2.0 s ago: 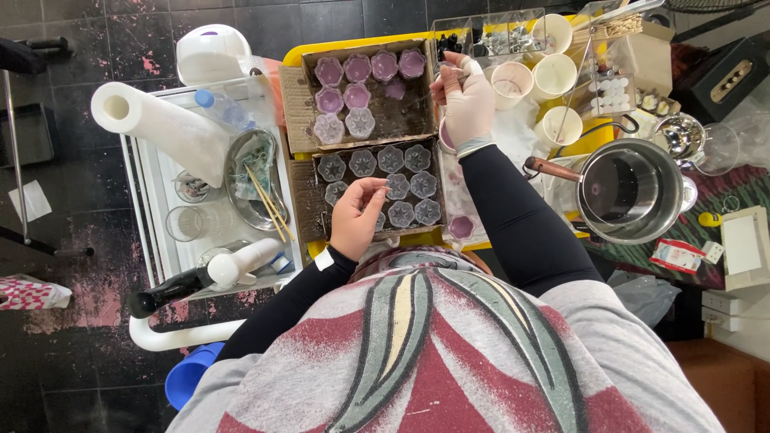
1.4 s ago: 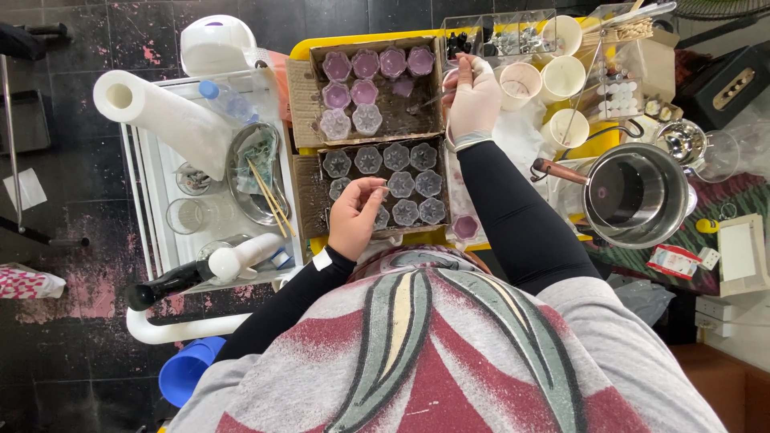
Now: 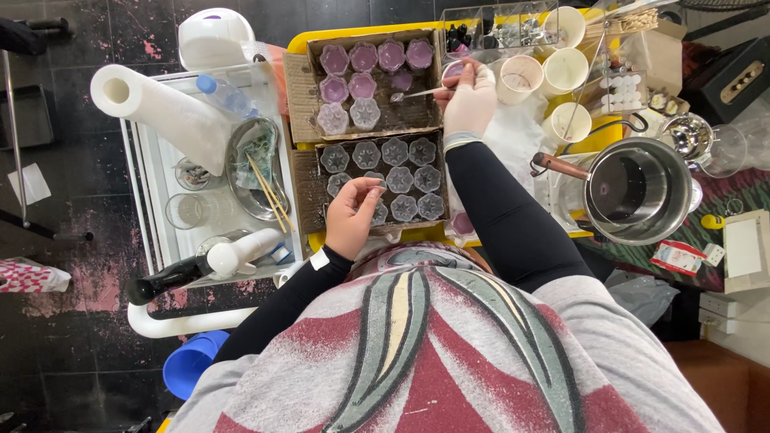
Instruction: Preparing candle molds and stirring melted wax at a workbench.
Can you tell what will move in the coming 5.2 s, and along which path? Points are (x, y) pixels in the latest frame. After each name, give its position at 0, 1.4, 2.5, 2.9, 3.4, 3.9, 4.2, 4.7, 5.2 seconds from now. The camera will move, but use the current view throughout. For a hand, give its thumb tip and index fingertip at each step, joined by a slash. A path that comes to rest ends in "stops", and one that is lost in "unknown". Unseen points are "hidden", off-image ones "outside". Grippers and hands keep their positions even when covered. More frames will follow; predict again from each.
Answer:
long metal spoon: (431, 91) (445, 77) (412, 91) (413, 90) (433, 76) (424, 91) (434, 79) (447, 83) (442, 97)
left hand: (375, 192)/(378, 183) (377, 188)/(380, 179) (379, 190)/(383, 181) (379, 190)/(382, 181) (379, 191)/(381, 181) (376, 193)/(380, 182) (381, 191)/(384, 180) (391, 191)/(394, 181) (383, 193)/(386, 183)
right hand: (468, 65)/(461, 61) (492, 40)/(484, 34) (423, 73)/(418, 68) (428, 66)/(423, 62) (474, 41)/(467, 36) (437, 67)/(433, 62) (461, 51)/(455, 42) (487, 45)/(472, 47) (466, 69)/(458, 71)

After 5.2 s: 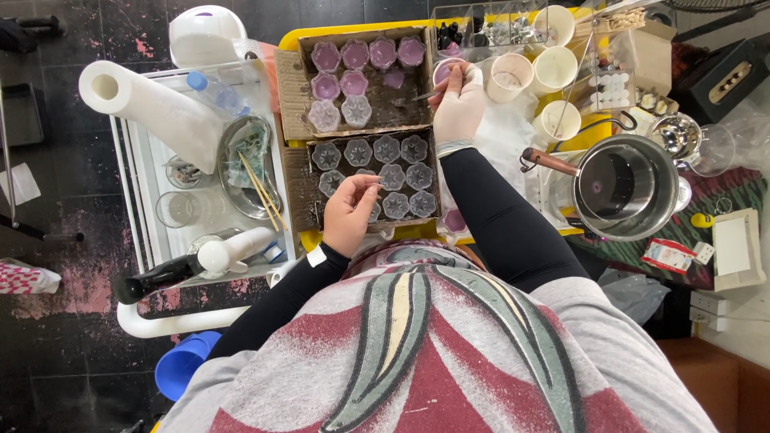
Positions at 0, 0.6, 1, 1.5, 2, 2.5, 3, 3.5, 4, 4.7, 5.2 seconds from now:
long metal spoon: (433, 94) (431, 87) (440, 82) (426, 101) (661, 149) (685, 205) (671, 190) (678, 184) (679, 182) (671, 182) (710, 195)
left hand: (374, 189)/(377, 180) (370, 186)/(373, 177) (369, 165)/(378, 153) (322, 79)/(372, 58) (460, 88)/(521, 80) (571, 161)/(578, 144) (561, 176)/(560, 150) (555, 175)/(555, 152) (559, 173)/(557, 152) (561, 172)/(559, 152) (560, 179)/(559, 159)
right hand: (457, 66)/(449, 68) (475, 62)/(464, 63) (495, 64)/(483, 61) (506, 88)/(490, 80) outside/(761, 167) outside/(752, 200) (691, 176)/(677, 169) (720, 173)/(709, 163) (759, 178)/(753, 166) (757, 169)/(736, 157) (755, 166)/(750, 148)

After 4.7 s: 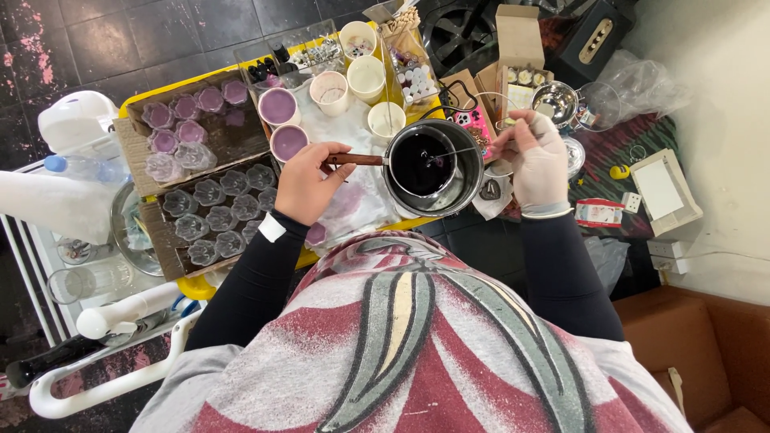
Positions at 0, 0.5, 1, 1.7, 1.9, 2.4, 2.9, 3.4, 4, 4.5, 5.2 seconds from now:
long metal spoon: (467, 150) (457, 157) (442, 150) (214, 138) (223, 123) (228, 111) (221, 109) (237, 110) (238, 110) (241, 108) (224, 112)
left hand: (352, 167)/(346, 149) (351, 173)/(346, 156) (349, 179)/(346, 157) (223, 218)/(217, 201) (201, 230)/(199, 213) (203, 230)/(206, 216) (204, 225)/(207, 211) (204, 225)/(208, 211) (205, 228)/(207, 214) (204, 226)/(206, 212) (210, 224)/(213, 210)
right hand: (521, 121)/(509, 115) (476, 123)/(470, 107) (446, 116)/(438, 91) (229, 123)/(224, 107) (237, 96)/(231, 95) (226, 89)/(227, 86) (221, 91)/(220, 85) (235, 84)/(236, 82) (240, 86)/(240, 85) (244, 78)/(243, 78) (225, 88)/(223, 84)

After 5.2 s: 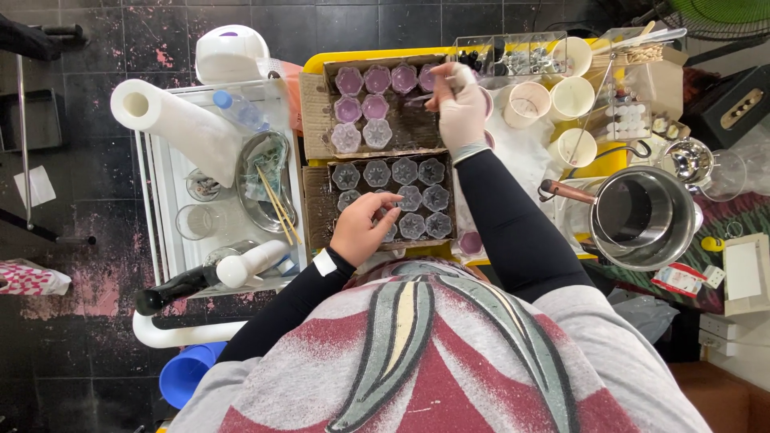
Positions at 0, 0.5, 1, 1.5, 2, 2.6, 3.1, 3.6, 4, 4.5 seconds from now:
long metal spoon: (426, 99) (427, 97) (430, 98) (432, 95) (434, 95) (435, 96) (447, 96) (442, 104) (454, 102) (453, 109)
right hand: (440, 76)/(437, 71) (440, 75)/(437, 70) (443, 78)/(441, 73) (448, 72)/(445, 65) (447, 72)/(447, 65) (447, 71)/(445, 65) (460, 71)/(458, 66) (453, 76)/(452, 72) (483, 69)/(472, 72) (485, 74)/(473, 80)

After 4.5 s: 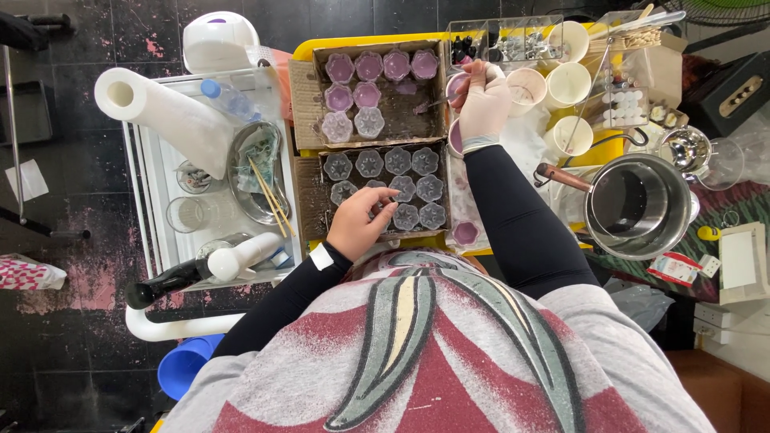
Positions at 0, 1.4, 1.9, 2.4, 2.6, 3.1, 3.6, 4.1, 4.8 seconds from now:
long metal spoon: (446, 99) (695, 206) (668, 223) (690, 198) (706, 195) (703, 202) (682, 201) (677, 201) (694, 200)
small steel saucepan with wooden handle: (626, 197) (626, 197) (626, 197) (624, 205) (633, 205) (647, 207) (656, 206) (668, 211) (680, 217)
left hand: (394, 206)/(395, 193) (452, 196)/(454, 181) (529, 201)/(523, 151) (542, 187)/(536, 154) (548, 180)/(542, 155) (552, 180)/(544, 157) (556, 177)/(547, 156) (557, 183)/(546, 163) (554, 188)/(547, 168)
right hand: (479, 61)/(467, 69) outside (729, 210)/(712, 195) (732, 187)/(717, 171) (761, 188)/(736, 175) (762, 188)/(738, 176) (727, 187)/(705, 175) (720, 174)/(701, 163) (760, 184)/(742, 170)

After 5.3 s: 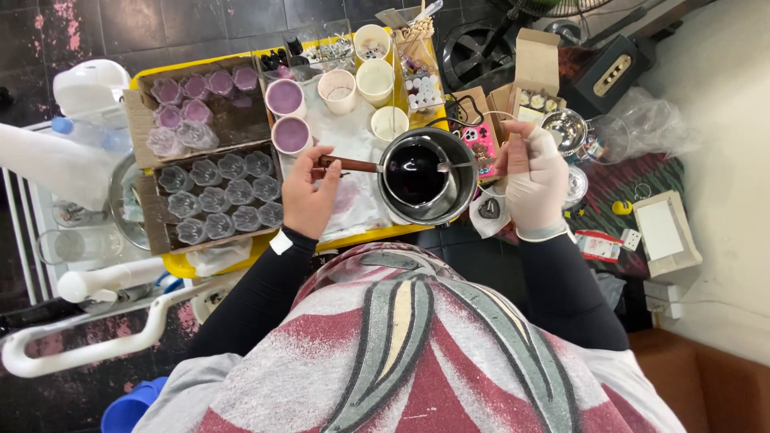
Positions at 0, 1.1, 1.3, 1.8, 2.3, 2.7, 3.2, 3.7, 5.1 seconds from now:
long metal spoon: (474, 162) (457, 174) (448, 172) (460, 177) (464, 178) (457, 163) (240, 145) (240, 97) (252, 94)
left hand: (338, 165)/(331, 150) (336, 170)/(334, 156) (335, 170)/(335, 156) (336, 172)/(334, 157) (336, 172)/(335, 157) (335, 174)/(332, 157) (266, 191)/(264, 174) (194, 214)/(198, 202) (185, 202)/(192, 191)
right hand: (517, 136)/(510, 126) (481, 155)/(478, 139) (463, 155)/(460, 139) (511, 158)/(506, 142) (509, 149)/(507, 137) (474, 132)/(471, 122) (267, 163)/(269, 141) (254, 75)/(252, 71) (268, 68)/(266, 70)

